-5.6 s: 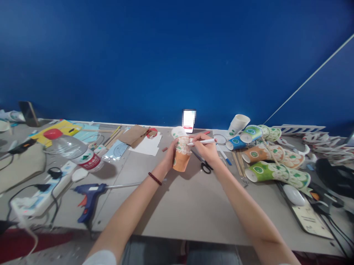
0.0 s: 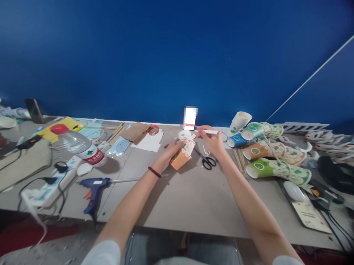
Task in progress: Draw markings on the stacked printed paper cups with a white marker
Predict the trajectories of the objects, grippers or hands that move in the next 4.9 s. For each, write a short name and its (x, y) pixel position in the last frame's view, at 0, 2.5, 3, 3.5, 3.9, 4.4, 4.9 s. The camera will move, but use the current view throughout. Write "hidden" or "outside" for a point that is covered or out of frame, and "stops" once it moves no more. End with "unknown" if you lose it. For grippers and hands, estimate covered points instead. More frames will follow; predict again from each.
stack of orange printed paper cups: hidden (179, 153) (179, 153) (179, 153) (182, 153) (172, 143) (177, 148)
white marker: (209, 132) (189, 158) (189, 158) (189, 159) (191, 157) (201, 150) (203, 153)

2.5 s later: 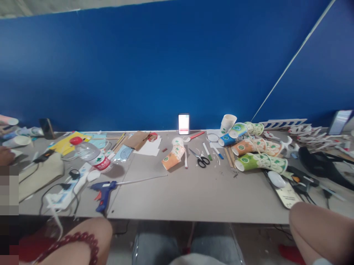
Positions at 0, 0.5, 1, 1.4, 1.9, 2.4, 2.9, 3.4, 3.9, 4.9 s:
stack of orange printed paper cups: (175, 155) (175, 155) (175, 155) (178, 154) (170, 146) (174, 149) (179, 152) (182, 154) stops
white marker: (186, 159) (186, 159) (186, 159) (188, 157) (195, 150) (197, 152) (200, 158) (199, 160) stops

